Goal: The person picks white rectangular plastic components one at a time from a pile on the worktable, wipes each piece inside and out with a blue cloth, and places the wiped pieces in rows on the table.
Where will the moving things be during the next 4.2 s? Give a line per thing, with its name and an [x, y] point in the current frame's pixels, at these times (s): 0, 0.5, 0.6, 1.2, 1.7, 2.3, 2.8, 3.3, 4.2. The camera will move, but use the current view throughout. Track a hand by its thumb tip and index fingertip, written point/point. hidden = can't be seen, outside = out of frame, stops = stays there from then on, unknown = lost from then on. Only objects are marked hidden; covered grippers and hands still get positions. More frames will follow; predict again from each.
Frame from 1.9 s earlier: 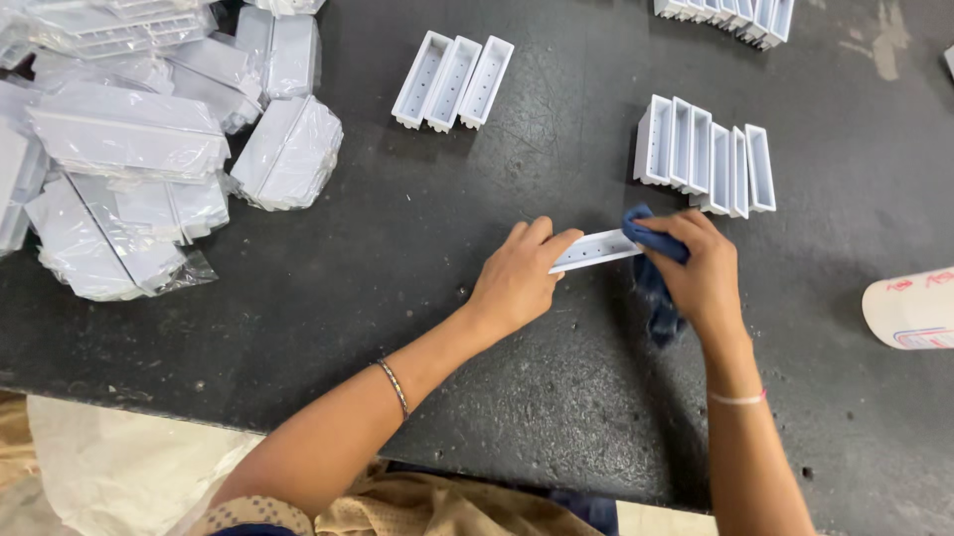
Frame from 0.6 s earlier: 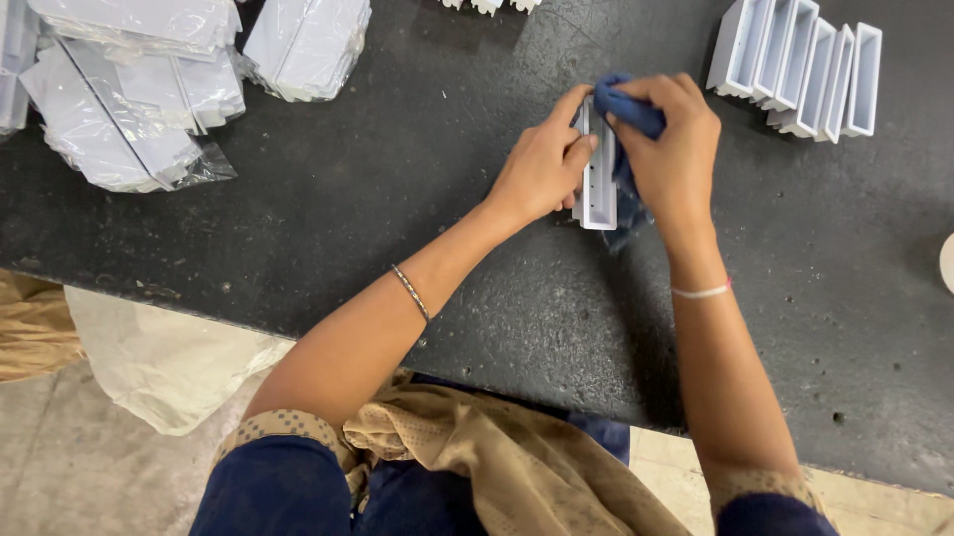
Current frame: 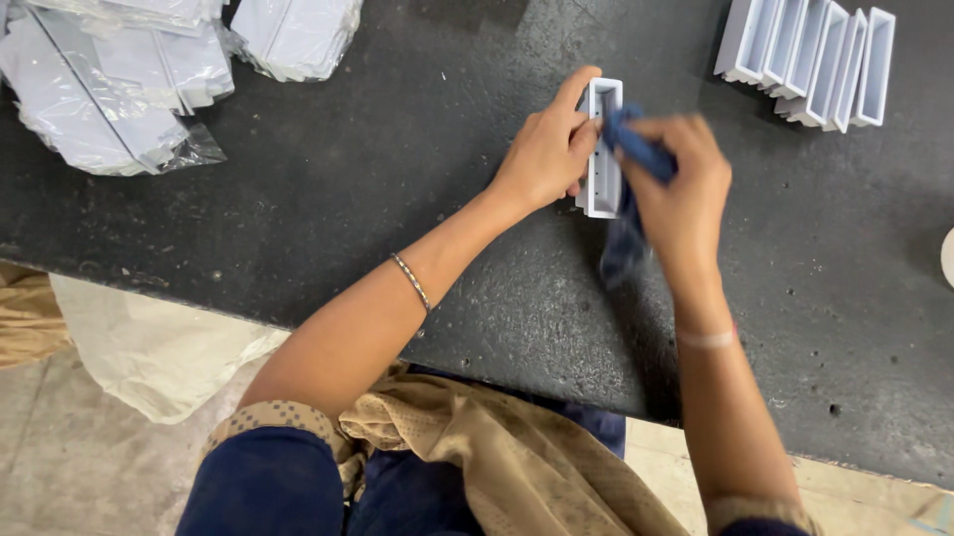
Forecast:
blue cloth: [630, 191] [624, 251] [625, 242] [623, 173] [630, 183] [633, 156] [633, 147] [705, 204] [715, 206]
white rectangular plastic component: [602, 147] [604, 152] [601, 150] [580, 168] [586, 150] [581, 150] [579, 147] [570, 145] [579, 134]
left hand: [598, 127]/[593, 70] [598, 126]/[591, 73] [598, 126]/[593, 70] [586, 139]/[592, 90] [588, 162]/[591, 105] [583, 152]/[594, 94] [575, 153]/[591, 96] [575, 159]/[586, 95] [562, 181]/[617, 125]
right hand: [623, 150]/[636, 130] [620, 214]/[632, 192] [620, 207]/[633, 185] [623, 124]/[636, 105] [623, 129]/[632, 105] [619, 106]/[633, 81] [617, 102]/[630, 78] [695, 168]/[701, 153] [716, 170]/[719, 155]

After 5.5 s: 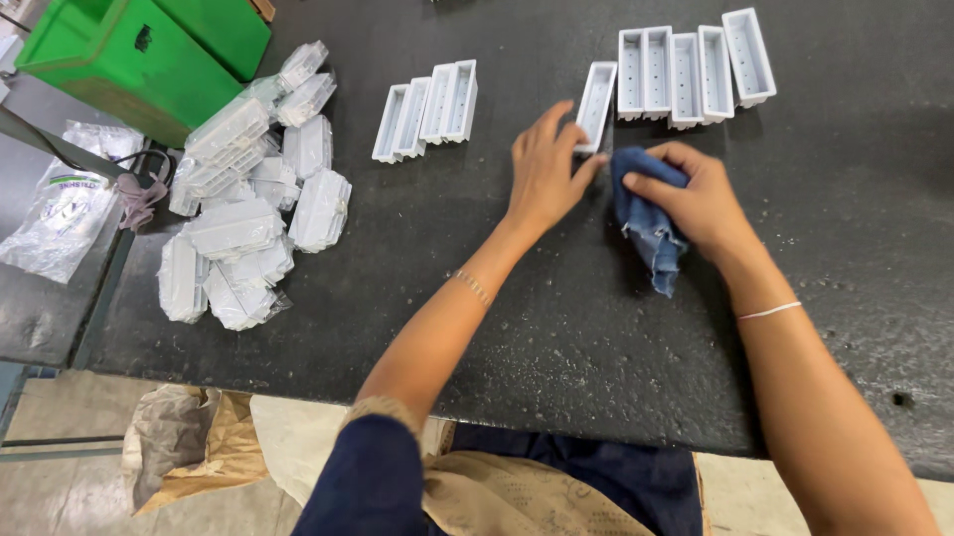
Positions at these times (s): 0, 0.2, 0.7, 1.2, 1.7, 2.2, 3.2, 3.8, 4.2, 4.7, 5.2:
blue cloth: [647, 213] [663, 201] [603, 235] [587, 246] [566, 279] [652, 247] [618, 229] [582, 286] [568, 232] [570, 250] [582, 269]
white rectangular plastic component: [595, 107] [562, 196] [550, 230] [554, 232] [561, 232] [540, 220] [538, 217] [545, 224] stops
left hand: [602, 162]/[582, 145] [564, 244]/[537, 234] [544, 276]/[521, 234] [545, 282]/[508, 215] [547, 285]/[513, 219] [524, 243]/[516, 190] [592, 247]/[555, 193] [528, 178]/[522, 167] [526, 172]/[532, 176] [532, 170]/[534, 173] [534, 171]/[535, 173]
right hand: [631, 181]/[633, 165] [647, 166]/[655, 153] [591, 205]/[594, 189] [579, 223]/[576, 203] [567, 254]/[558, 231] [632, 206]/[649, 193] [594, 197]/[604, 177] [559, 260]/[564, 236] [549, 210]/[556, 191] [554, 225]/[560, 208] [564, 245]/[572, 226]

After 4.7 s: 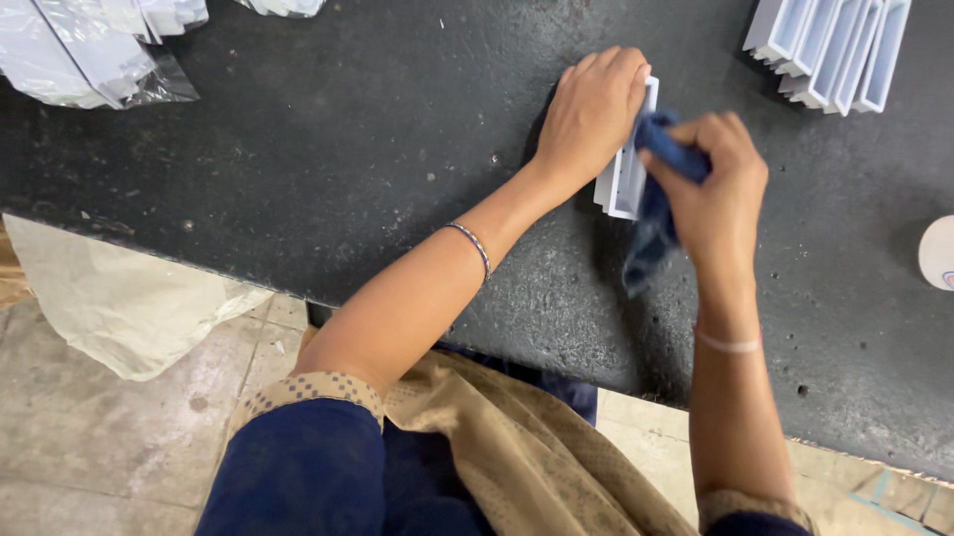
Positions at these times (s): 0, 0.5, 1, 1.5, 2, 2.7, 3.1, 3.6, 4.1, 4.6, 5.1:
blue cloth: [654, 197] [658, 224] [655, 227] [663, 141] [659, 188] [776, 158] [732, 164] [664, 185] [672, 174] [668, 181] [795, 196]
white rectangular plastic component: [629, 149] [632, 148] [631, 152] [629, 152] [631, 157] [621, 156] [620, 141] [619, 129] [622, 132] [618, 127] [597, 129]
left hand: [645, 69]/[637, 72] [645, 72]/[638, 72] [645, 75]/[635, 79] [644, 76]/[637, 79] [648, 78]/[641, 81] [627, 54]/[609, 45] [634, 160]/[653, 89] [643, 149]/[647, 103] [646, 149]/[646, 108] [647, 145]/[644, 107] outside
right hand: [648, 158]/[673, 145] [646, 186]/[674, 173] [643, 192]/[672, 178] [656, 107]/[688, 98] [651, 153]/[684, 151] [793, 113]/[819, 124] [747, 121]/[769, 121] [661, 139]/[686, 124] [669, 131]/[691, 119] [671, 136]/[690, 131] [808, 170]/[828, 166]

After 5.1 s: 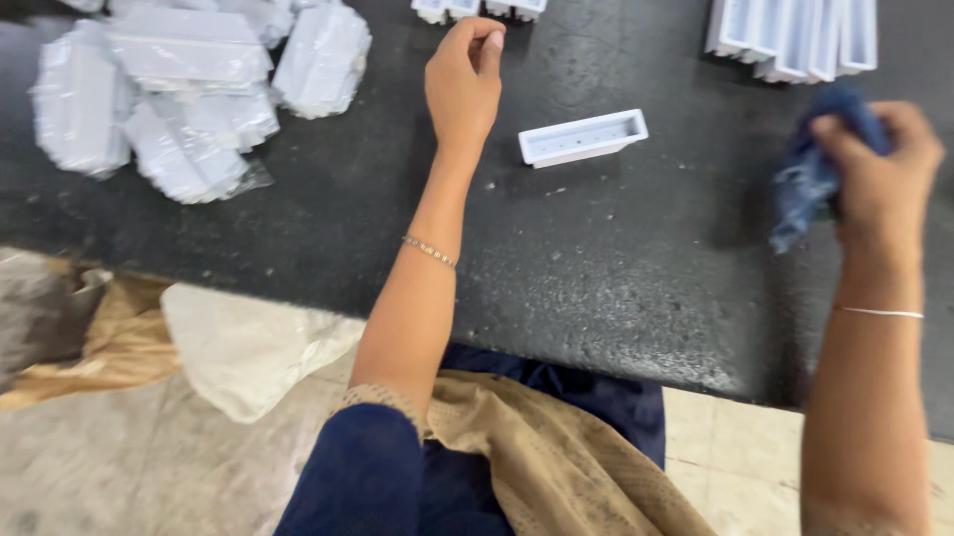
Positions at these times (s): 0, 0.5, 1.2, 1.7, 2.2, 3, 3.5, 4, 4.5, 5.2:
blue cloth: [814, 161] [797, 167] [788, 176] [786, 180] [687, 198] [663, 224] [661, 222] [666, 192] [666, 162] [758, 285]
white rectangular plastic component: [583, 138] [583, 138] [589, 145] [621, 169] [636, 169] [650, 171] [649, 171] [639, 169] [632, 172] [621, 165]
left hand: [504, 32]/[499, 33] [486, 43]/[484, 70] [587, 183]/[591, 101] [641, 117]/[625, 75] [648, 114]/[639, 110] [650, 98]/[644, 102] [651, 98]/[644, 100] [647, 94]/[636, 97] [642, 97]/[632, 98] [617, 85]/[599, 61]
right hand: [817, 133]/[838, 125] [812, 140]/[830, 136] [800, 139]/[826, 134] [803, 151]/[820, 148] [689, 161]/[708, 154] [661, 185]/[685, 171] [657, 179]/[683, 166] [655, 158]/[682, 152] [654, 124]/[678, 122] [758, 245]/[775, 241]

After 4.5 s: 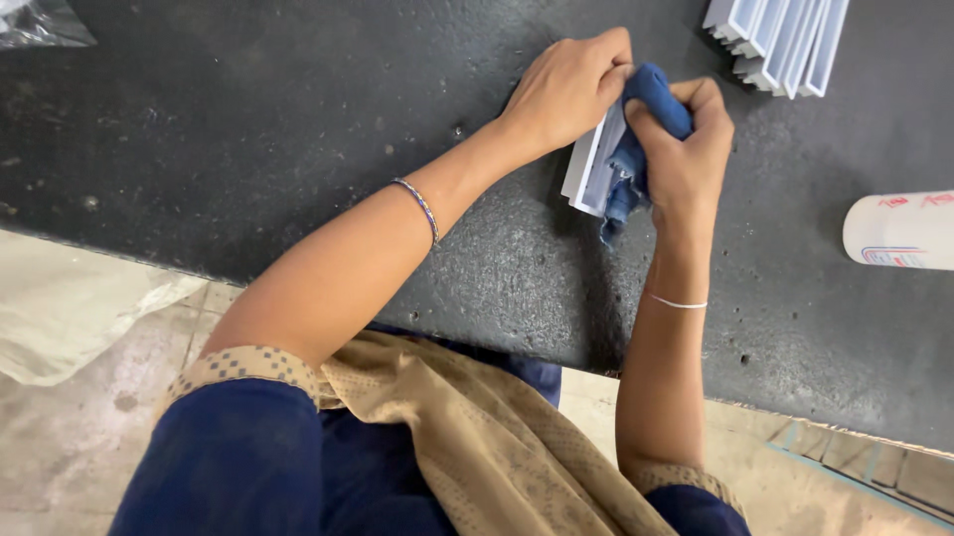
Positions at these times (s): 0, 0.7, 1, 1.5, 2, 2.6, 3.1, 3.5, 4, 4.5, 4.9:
blue cloth: [635, 149] [675, 284] [666, 282] [652, 283] [640, 282] [639, 282] [635, 283] [642, 287] [633, 219] [590, 167] [589, 168]
white rectangular plastic component: [598, 150] [590, 140] [591, 129] outside outside outside outside outside outside outside outside
left hand: [629, 66]/[617, 63] [616, 46]/[602, 7] [610, 196]/[630, 133] outside outside outside outside outside outside outside outside
right hand: [636, 104]/[659, 109] [686, 248]/[699, 246] [678, 251]/[692, 249] [664, 249]/[673, 246] [652, 248]/[662, 240] [652, 247]/[661, 238] [647, 248]/[657, 238] [654, 255]/[663, 245] [632, 182]/[644, 163] [584, 121]/[592, 104] [585, 121]/[597, 105]

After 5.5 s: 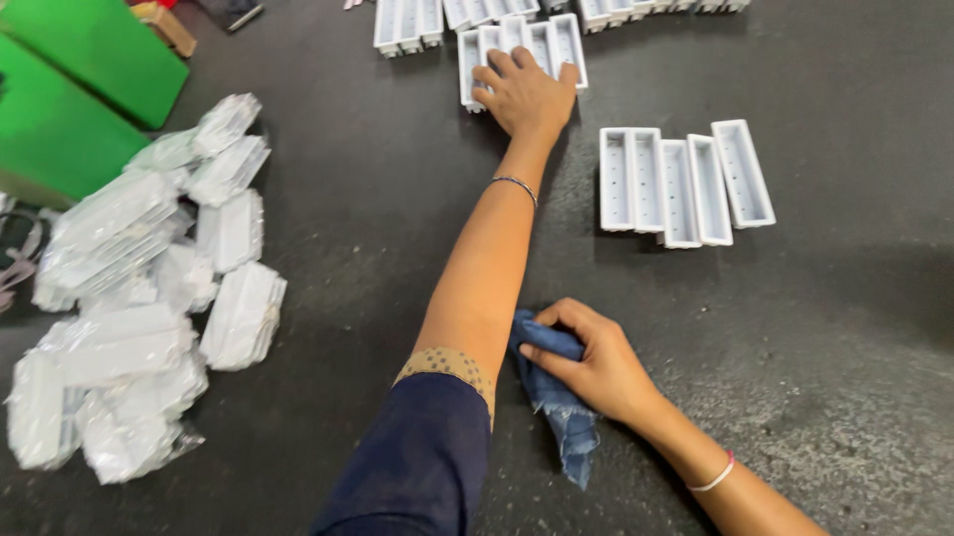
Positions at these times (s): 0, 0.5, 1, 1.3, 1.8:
white rectangular plastic component: [543, 52] [565, 21] [565, 46] stops
white rectangular plastic component: [569, 52] [593, 20] [598, 46] stops
white rectangular plastic component: [473, 69] [487, 37] [483, 44] stops
white rectangular plastic component: [493, 60] [511, 29] [507, 41] stops
white rectangular plastic component: [516, 48] [539, 20] [537, 44] stops
white rectangular plastic component: [616, 179] [616, 179] [616, 179] [616, 179] [517, 244]
left hand: [570, 60]/[510, 42] [583, 7]/outside unknown

